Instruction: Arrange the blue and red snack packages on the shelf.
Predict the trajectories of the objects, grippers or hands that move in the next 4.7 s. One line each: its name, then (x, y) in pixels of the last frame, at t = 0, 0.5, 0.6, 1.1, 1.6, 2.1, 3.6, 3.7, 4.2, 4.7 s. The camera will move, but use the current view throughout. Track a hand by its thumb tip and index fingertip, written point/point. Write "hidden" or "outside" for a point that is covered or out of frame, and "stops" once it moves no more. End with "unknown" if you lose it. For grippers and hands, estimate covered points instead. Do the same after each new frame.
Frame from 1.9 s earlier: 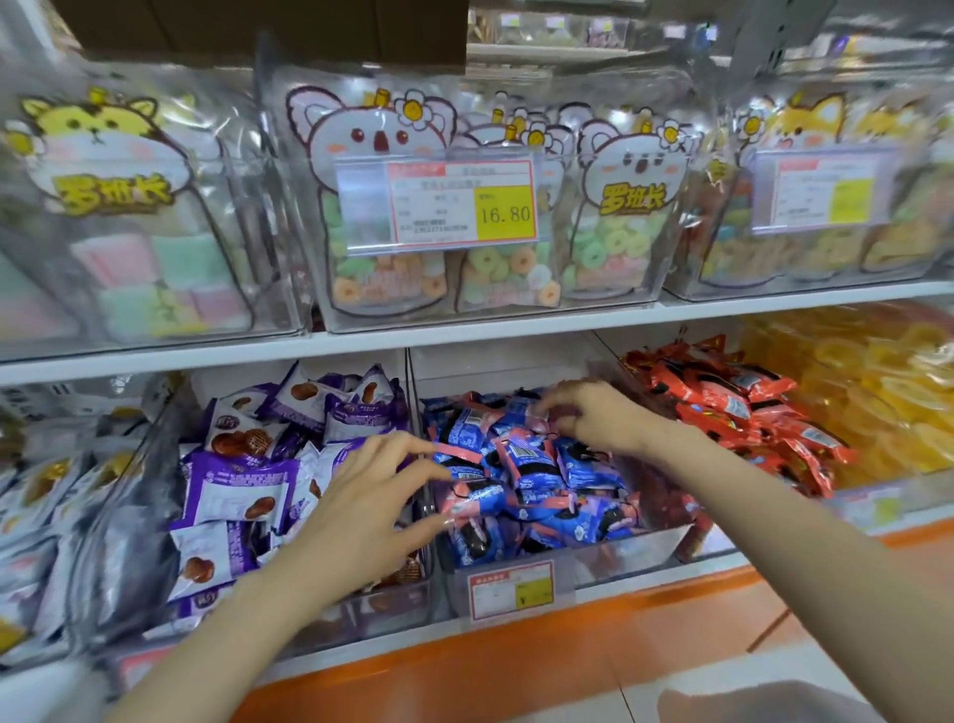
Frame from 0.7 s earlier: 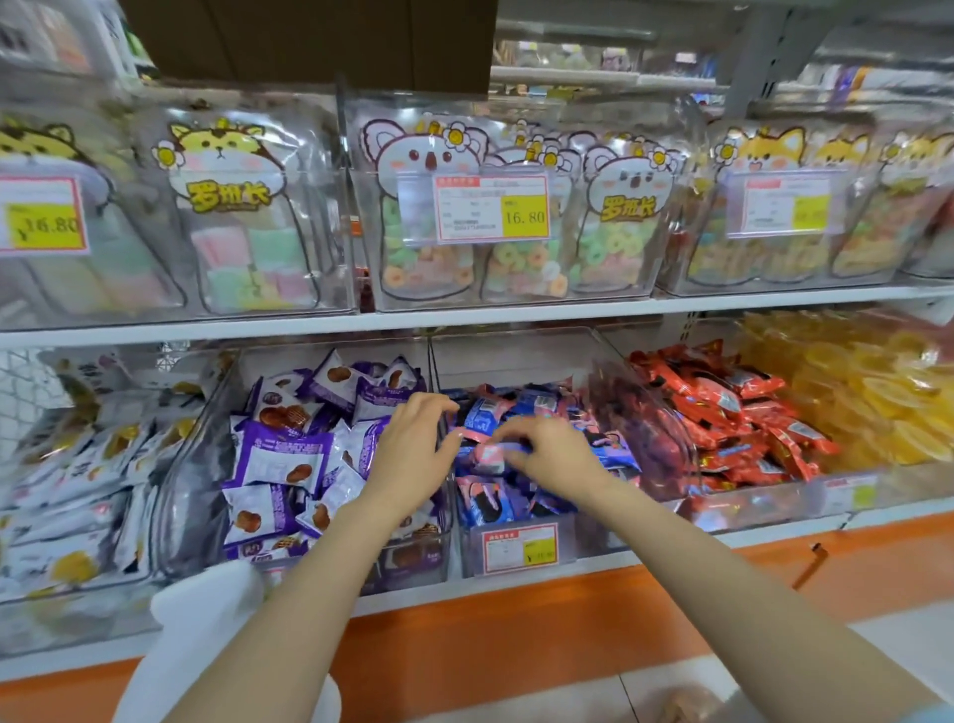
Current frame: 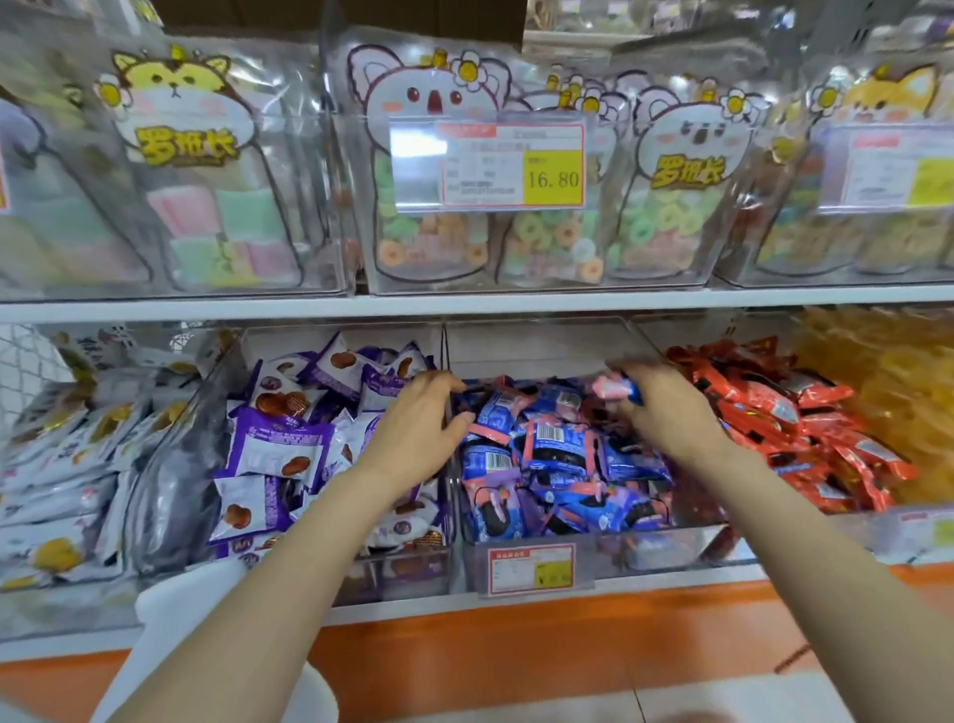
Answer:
blue and pink cookie packet: hidden hidden hidden (530, 392) (540, 392) (478, 371) hidden hidden hidden hidden
blue and pink cookie packet: hidden hidden hidden hidden hidden hidden (544, 400) (539, 404) (504, 377) (489, 375)
left hand: (469, 406)/(464, 376) (460, 406)/(461, 374) (457, 407)/(459, 374) (501, 404)/(485, 347) (487, 386)/(479, 367) (454, 403)/(446, 379) (549, 403)/(531, 360) (542, 404)/(518, 379) (508, 375)/(496, 357) (489, 373)/(477, 349)
right hand: (605, 406)/(606, 365) (519, 416)/(473, 393) (496, 420)/(468, 398) (531, 377)/(518, 394) (541, 392)/(550, 375) (486, 375)/(497, 353) (558, 378)/(545, 397) (555, 370)/(533, 402) (584, 381)/(578, 371) (607, 393)/(595, 388)

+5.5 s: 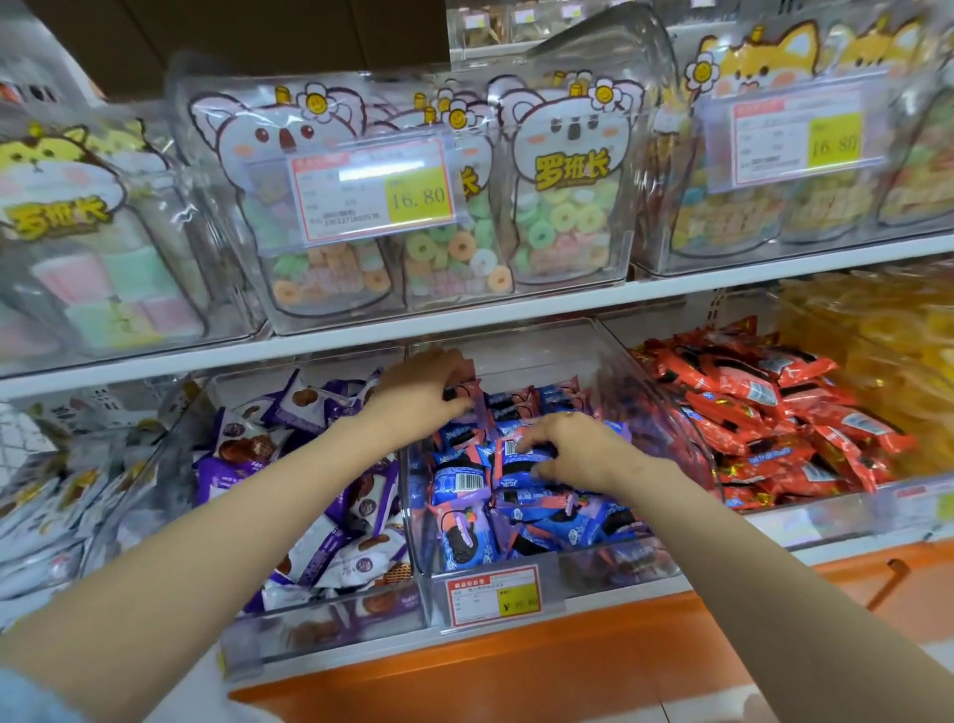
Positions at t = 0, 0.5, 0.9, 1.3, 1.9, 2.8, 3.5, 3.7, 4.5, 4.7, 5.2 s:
blue and pink cookie packet: (522, 459) (497, 426) (494, 427) (479, 393) (469, 407) (463, 417) (462, 426) (461, 427) (460, 417) (460, 422) (455, 426)
blue and pink cookie packet: hidden hidden (528, 475) (528, 475) (528, 475) (528, 475) (528, 475) (528, 475) (520, 466) (519, 464) (526, 452)
left hand: (472, 392)/(466, 369) (467, 427)/(460, 382) (490, 442)/(482, 410) (491, 416)/(479, 368) (483, 404)/(472, 376) (461, 413)/(473, 367) (457, 444)/(486, 419) (461, 445)/(488, 421) (457, 414)/(474, 384) (467, 424)/(481, 401) (474, 429)/(490, 401)
right hand: (528, 467)/(514, 439) (506, 421)/(497, 423) (501, 421)/(497, 409) (506, 417)/(508, 399) (542, 400)/(534, 387) (540, 409)/(531, 406) (546, 410)/(537, 409) (549, 416)/(537, 414) (522, 479)/(522, 435) (527, 477)/(521, 453) (540, 448)/(535, 424)

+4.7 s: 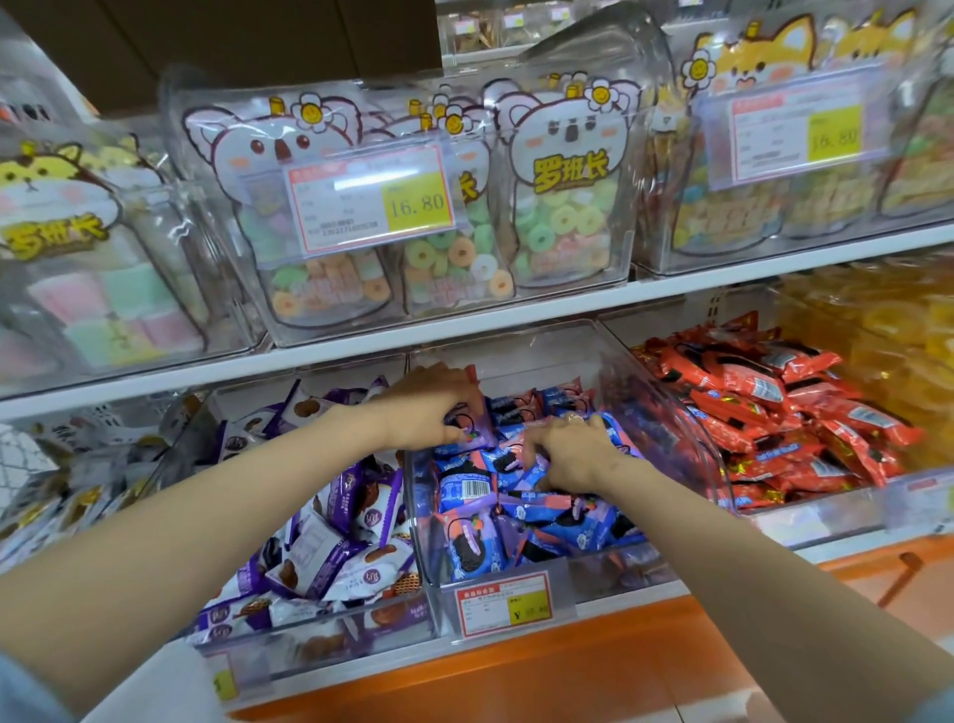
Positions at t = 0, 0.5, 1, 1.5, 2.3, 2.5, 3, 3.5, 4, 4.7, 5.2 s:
blue and pink cookie packet: (525, 468) (532, 456) (503, 392) (427, 381) (445, 386) (473, 402) (453, 380) (421, 397) (433, 399) (434, 393) (391, 404)
blue and pink cookie packet: (467, 489) (467, 489) (467, 489) (470, 487) (534, 424) (549, 415) (543, 404) (509, 412) (507, 421) stops
blue and pink cookie packet: (473, 543) (473, 543) (473, 543) (473, 543) (473, 543) (473, 543) (473, 543) (473, 543) (470, 536) (471, 512) (464, 506)
left hand: (471, 429)/(484, 406) (478, 434)/(493, 405) (501, 369)/(494, 368) (433, 347)/(431, 348) (449, 391)/(454, 360) (474, 410)/(468, 368) (449, 385)/(436, 347) (418, 396)/(407, 373) (435, 398)/(422, 374) (433, 396)/(422, 367) (390, 404)/(385, 374)
right hand: (533, 480)/(527, 456) (545, 451)/(540, 427) (525, 402)/(530, 395) (484, 474)/(468, 467) (567, 453)/(537, 411) (556, 432)/(561, 408) (541, 398)/(569, 388) (520, 401)/(520, 381) (484, 507)/(478, 502) (540, 419)/(532, 409) (482, 524)/(491, 506)

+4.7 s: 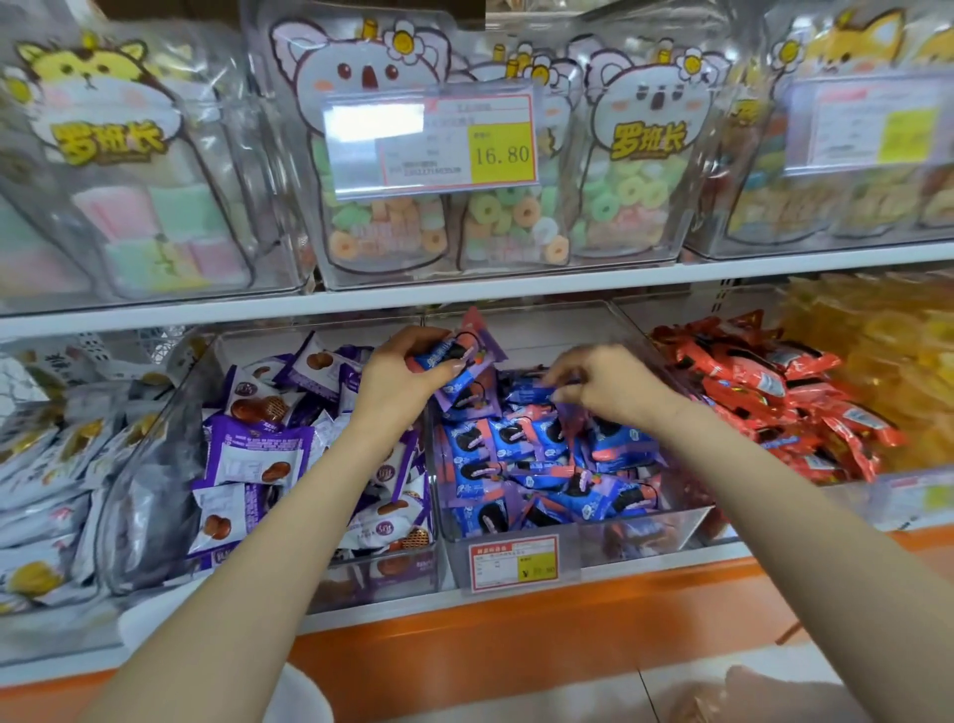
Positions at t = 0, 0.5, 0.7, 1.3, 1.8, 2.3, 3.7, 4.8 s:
blue and pink cookie packet: (459, 356) (420, 362) (415, 362) (426, 367) (465, 366) (473, 377) (457, 369) (465, 370)
blue and pink cookie packet: (479, 477) (473, 470) (472, 471) (475, 454) stops
blue and pink cookie packet: (543, 479) (543, 479) (543, 479) (543, 479) (541, 472) (534, 414) (490, 469) (520, 431)
left hand: (455, 360)/(446, 330) (415, 363)/(412, 332) (411, 364)/(406, 331) (424, 369)/(419, 338) (463, 367)/(460, 335) (472, 375)/(467, 346) (458, 367)/(450, 340) (465, 368)/(459, 341)
right hand: (555, 393)/(547, 383) (486, 490)/(496, 473) (492, 481)/(493, 459) (484, 461)/(485, 424) (544, 470)/(535, 455) (568, 412)/(551, 404) (501, 480)/(488, 451) (537, 422)/(524, 417)

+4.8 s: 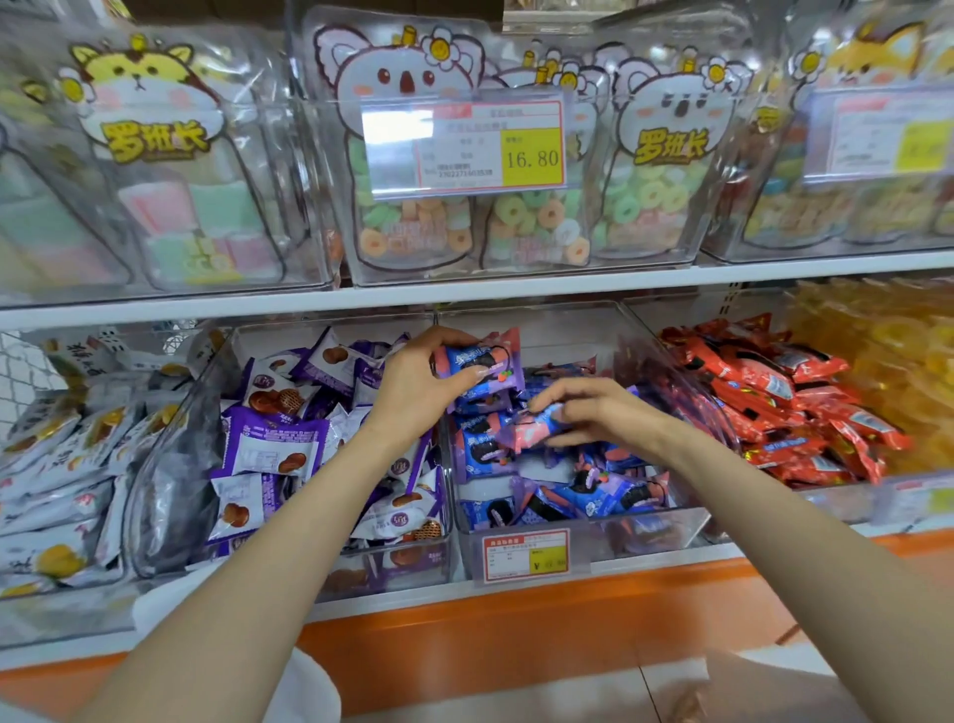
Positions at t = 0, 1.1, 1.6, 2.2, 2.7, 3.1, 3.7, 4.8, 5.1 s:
blue and pink cookie packet: (480, 367) (469, 360) (476, 367) (489, 404) (486, 400) hidden hidden hidden hidden
blue and pink cookie packet: (532, 428) (493, 459) (485, 474) stops
blue and pink cookie packet: hidden hidden hidden (539, 507) (539, 507) (542, 501) (556, 448) (489, 369) (491, 366)
left hand: (479, 365)/(474, 338) (470, 358)/(459, 330) (476, 367)/(471, 340) (490, 400)/(487, 373) (483, 396)/(482, 378) (512, 455)/(511, 434) (570, 456)/(558, 410) (486, 367)/(473, 338) (492, 359)/(476, 329)
right hand: (548, 419)/(536, 414) (504, 468)/(494, 439) (509, 463)/(491, 442) (553, 471)/(541, 475) (558, 465)/(545, 480) (540, 490)/(534, 482) (556, 437)/(548, 428) (574, 395)/(561, 373) (555, 515)/(557, 494)

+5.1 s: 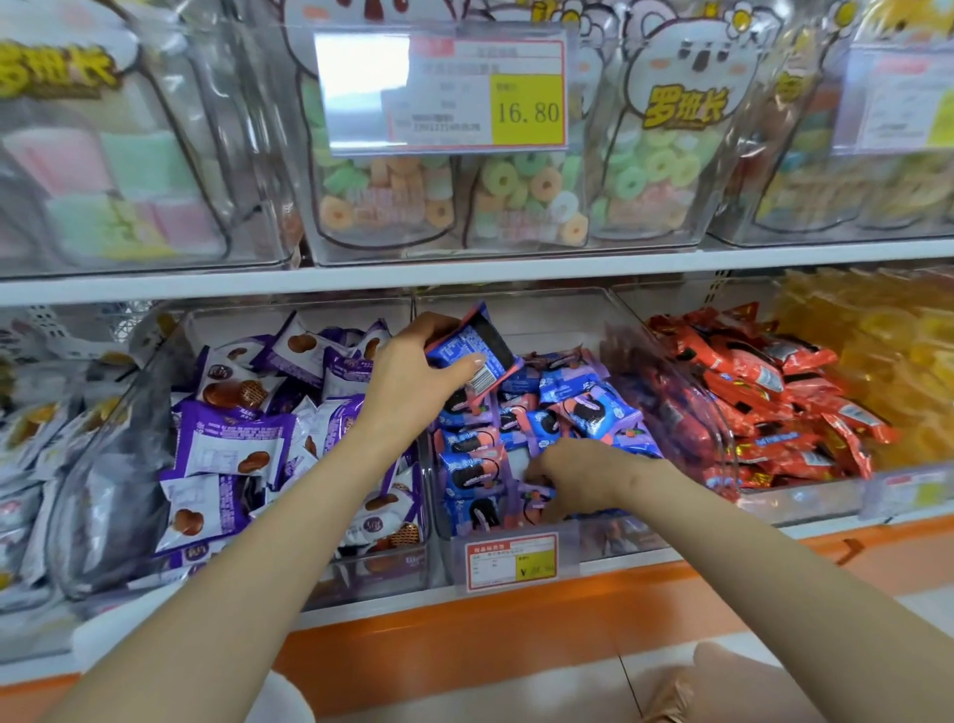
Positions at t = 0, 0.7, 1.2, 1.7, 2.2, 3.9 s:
blue and pink cookie packet: (474, 356) (474, 349) (457, 346) (472, 356) (470, 371) (513, 388)
blue and pink cookie packet: (477, 513) (477, 513) (472, 515) (478, 501) (470, 484) (477, 497)
left hand: (475, 349)/(457, 316) (475, 342)/(453, 314) (462, 342)/(440, 311) (467, 355)/(458, 323) (463, 372)/(456, 335) (507, 394)/(516, 347)
right hand: (540, 513)/(541, 490) (587, 347)/(600, 310) (474, 514)/(500, 516) (501, 519)/(497, 485) (488, 490)/(461, 461) (570, 408)/(560, 372)

